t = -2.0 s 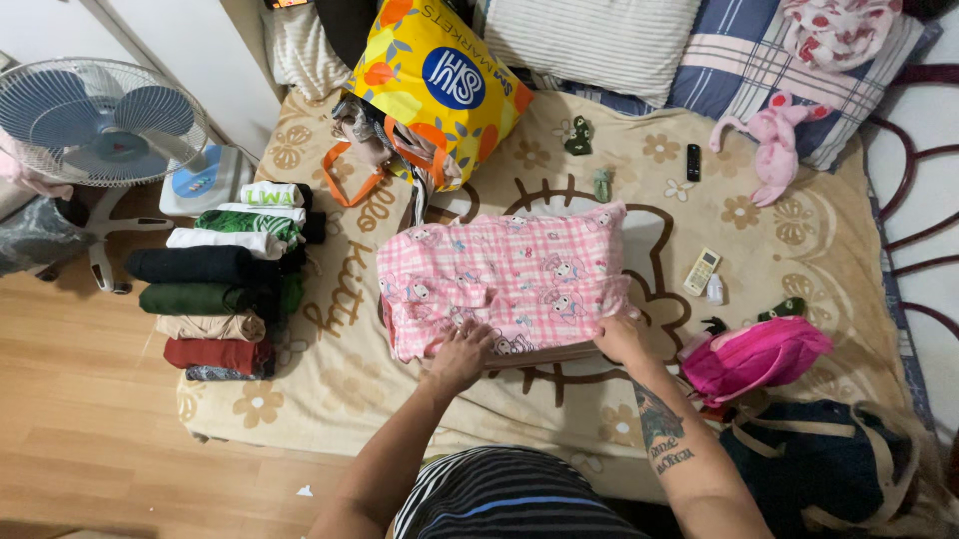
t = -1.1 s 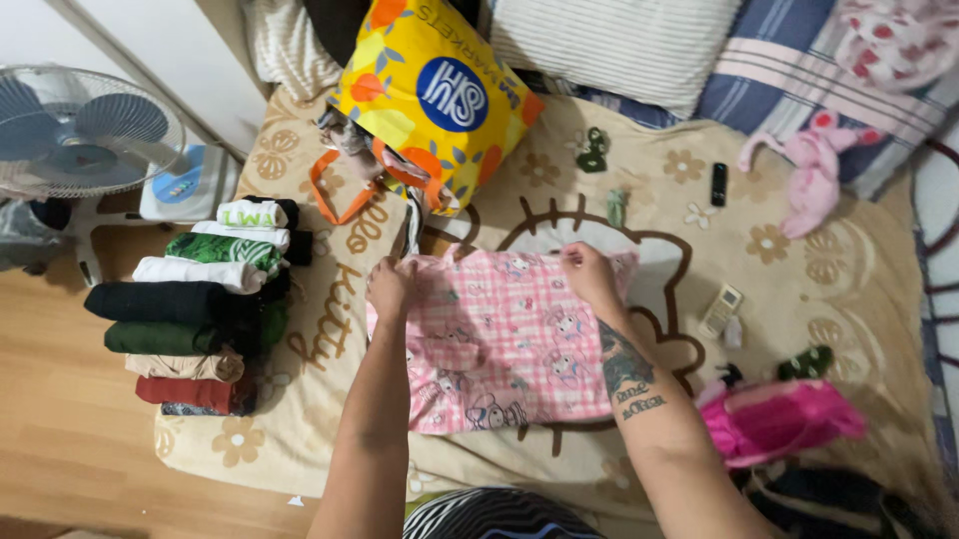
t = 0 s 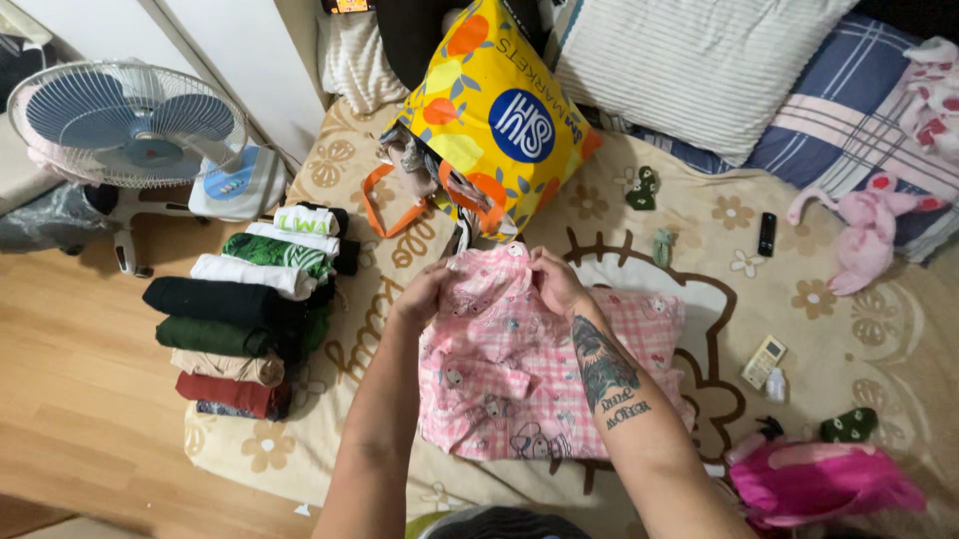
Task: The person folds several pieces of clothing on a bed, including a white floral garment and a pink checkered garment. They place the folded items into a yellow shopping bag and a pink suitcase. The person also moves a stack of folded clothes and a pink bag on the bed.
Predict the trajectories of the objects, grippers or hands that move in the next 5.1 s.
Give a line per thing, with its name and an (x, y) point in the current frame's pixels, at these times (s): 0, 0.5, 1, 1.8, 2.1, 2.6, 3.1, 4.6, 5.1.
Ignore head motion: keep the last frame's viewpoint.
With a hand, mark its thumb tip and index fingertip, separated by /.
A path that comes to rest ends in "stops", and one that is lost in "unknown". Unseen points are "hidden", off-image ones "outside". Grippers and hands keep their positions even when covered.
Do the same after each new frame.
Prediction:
pink checkered garment: (527, 367) (531, 406) (554, 436) (559, 436) (571, 424) (571, 396) (574, 401) (565, 424) (568, 414)
left hand: (456, 274)/(464, 264) (460, 320)/(466, 316) (472, 492)/(465, 465) (526, 499)/(518, 471) (582, 413)/(568, 398) (607, 335)/(593, 319) (632, 326)/(629, 306) (617, 488)/(614, 431) (602, 444)/(569, 382)
right hand: (529, 261)/(529, 255) (535, 344)/(529, 330) (534, 465)/(527, 451) (603, 417)/(610, 411) (672, 389)/(677, 386) (660, 309)/(672, 308) (650, 294)/(650, 289) (700, 379)/(711, 377) (719, 365)/(722, 369)

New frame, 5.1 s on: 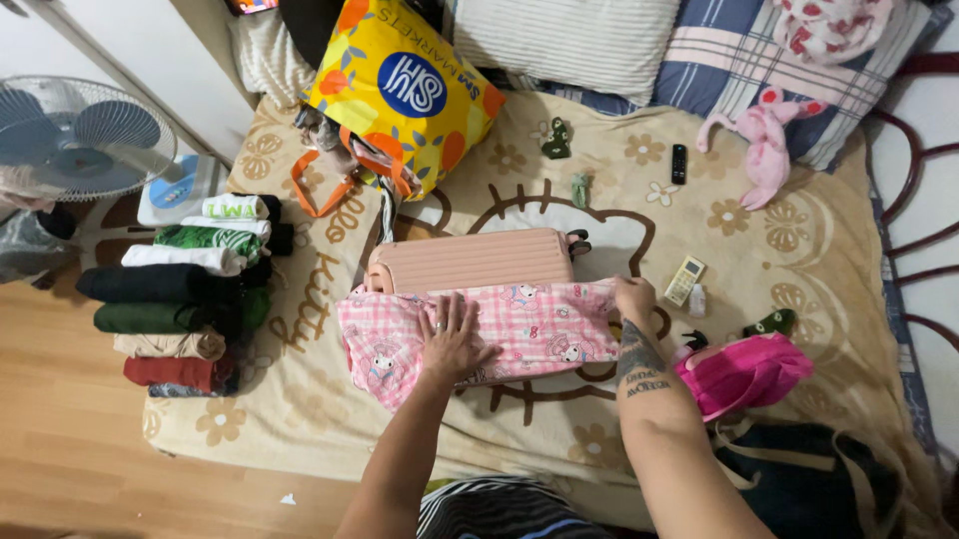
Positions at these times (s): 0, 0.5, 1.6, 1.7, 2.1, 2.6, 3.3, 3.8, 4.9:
pink checkered garment: (479, 332) (467, 346) (432, 347) (435, 348) (437, 349) (436, 343) (467, 343) (482, 336) (469, 354)
left hand: (501, 347)/(472, 299) (371, 341)/(345, 329) (384, 417)/(401, 398) (383, 415)/(399, 398) (378, 396)/(380, 384) (386, 424)/(396, 380) (412, 388)/(415, 353) (513, 386)/(494, 333) (541, 282)/(570, 285)
right hand: (619, 274)/(625, 279) (434, 355)/(439, 318) (416, 403)/(421, 380) (423, 400)/(431, 383) (426, 400)/(428, 376) (409, 366)/(424, 353) (494, 312)/(509, 280) (607, 323)/(593, 330) (536, 321)/(533, 303)

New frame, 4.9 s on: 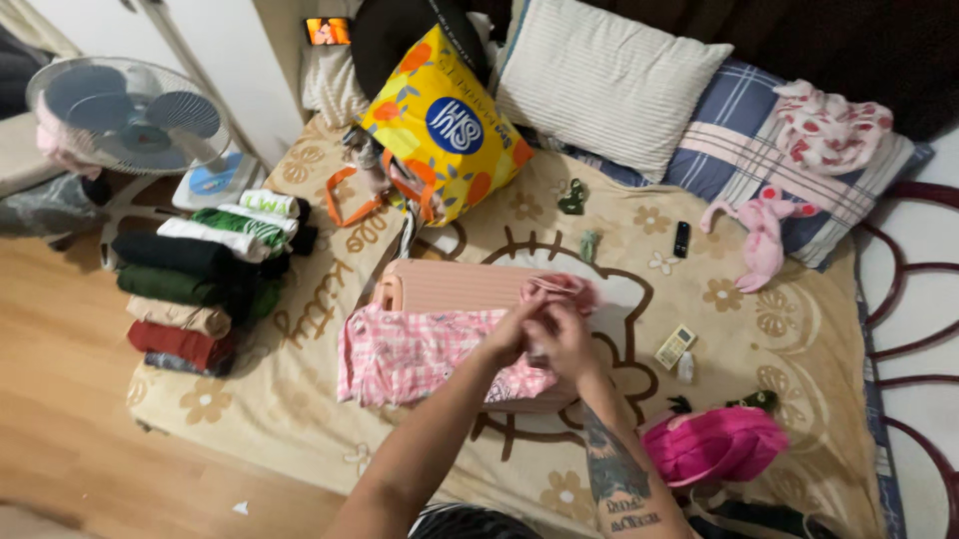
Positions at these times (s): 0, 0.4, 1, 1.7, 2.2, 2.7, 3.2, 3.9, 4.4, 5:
pink checkered garment: (465, 349) (424, 340) (398, 352) (484, 337) (469, 337) (449, 316) (461, 283) (464, 256) (441, 318) (435, 321)
left hand: (539, 293)/(564, 301) (406, 311)/(417, 319) (342, 342)/(349, 344) (440, 318)/(453, 321) (437, 351)/(421, 318) (487, 355)/(487, 302) (418, 224)/(431, 212) (433, 280)/(444, 258) (402, 390)/(414, 369) (403, 389)/(412, 369)
right hand: (532, 325)/(530, 309) (489, 309)/(489, 299) (456, 338)/(475, 335) (553, 325)/(567, 328) (534, 329)/(551, 335) (506, 284)/(501, 275) (505, 236)/(504, 207) (510, 298)/(512, 283) (467, 398)/(461, 373) (462, 397)/(461, 376)

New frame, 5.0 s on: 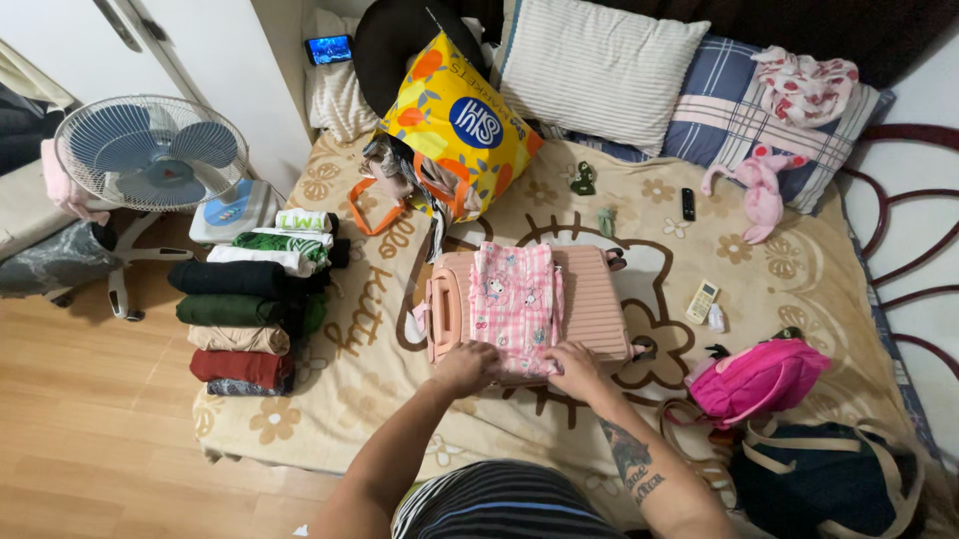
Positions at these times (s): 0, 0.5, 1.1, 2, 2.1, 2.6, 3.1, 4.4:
pink checkered garment: (514, 307) (502, 329) (525, 320) (519, 316) (518, 318) (521, 325) (518, 306) (520, 321)
left hand: (496, 373)/(497, 354) (569, 308)/(566, 285) (570, 417)/(574, 393) (570, 305)/(578, 276) (576, 299)/(584, 271) (594, 371)/(601, 335) (632, 373)/(655, 350) (496, 399)/(521, 365)
right hand: (551, 373)/(546, 354) (522, 369)/(532, 321) (534, 347)/(543, 311) (534, 346)/(539, 311) (534, 348)/(539, 313) (533, 355)/(539, 319) (550, 335)/(549, 308) (543, 372)/(565, 372)

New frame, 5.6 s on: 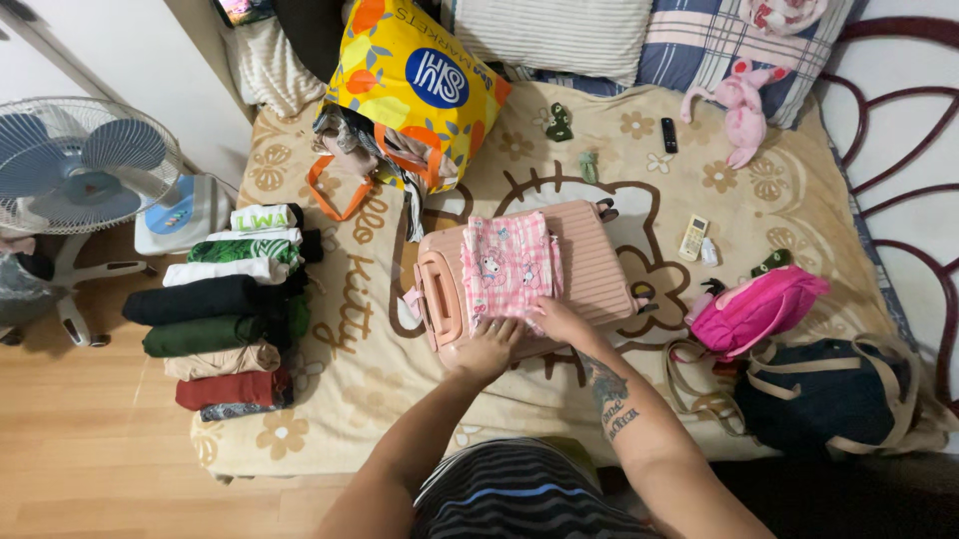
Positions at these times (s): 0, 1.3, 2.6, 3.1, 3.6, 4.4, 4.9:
pink checkered garment: (509, 273) (510, 252) (499, 252) (501, 247) (500, 234) (507, 224) (484, 220)
left hand: (510, 353)/(519, 321) (513, 317)/(513, 292) (503, 284)/(505, 273) (500, 276)/(500, 263) (495, 249)/(491, 229) (506, 238)/(496, 228) (490, 234)/(454, 236)
right hand: (525, 311)/(529, 305) (528, 301)/(534, 291) (522, 272)/(520, 264) (531, 279)/(523, 248) (522, 253)/(513, 232) (518, 232)/(511, 206) (506, 232)/(511, 212)

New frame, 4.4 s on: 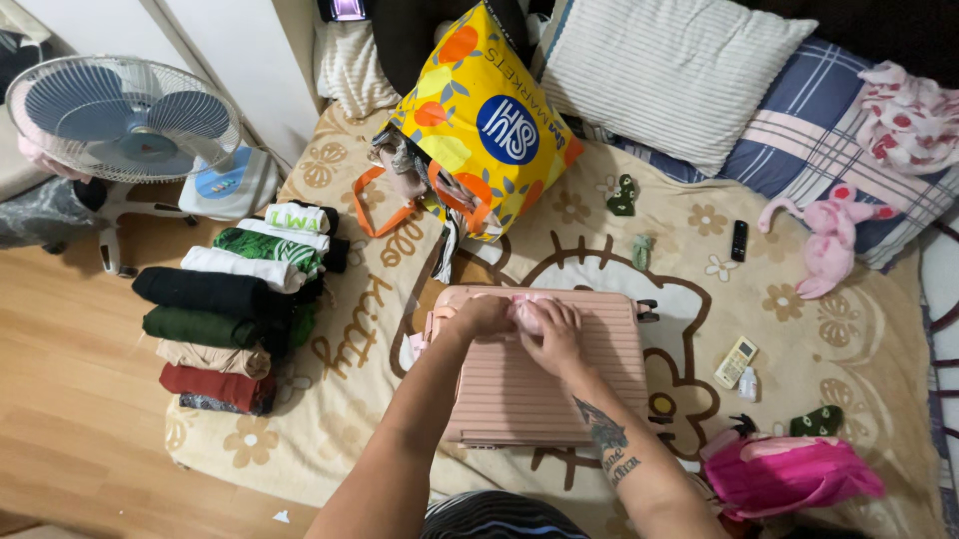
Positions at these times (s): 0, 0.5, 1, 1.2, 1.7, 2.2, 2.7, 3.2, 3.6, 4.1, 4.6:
pink checkered garment: (521, 313) (498, 303) (480, 334) (450, 374) (314, 352) (245, 213) (201, 165) (234, 184) (239, 186) (240, 172) (240, 172)
left hand: (515, 332)/(509, 315) (496, 331)/(459, 317) (494, 335)/(499, 332) (462, 358)/(468, 354) (334, 343)/(330, 331) (249, 243)/(243, 236) (221, 208)/(204, 186) (261, 210)/(254, 198) (293, 192)/(282, 186) (388, 150)/(374, 139) (417, 149)/(399, 138)
right hand: (527, 335)/(528, 306) (516, 328)/(528, 306) (500, 355)/(510, 350) (467, 374)/(477, 360) (357, 348)/(365, 333) (292, 231)/(312, 220) (269, 200)/(269, 172) (283, 222)/(280, 198) (322, 191)/(332, 180) (400, 152)/(416, 133) (415, 136)/(420, 138)

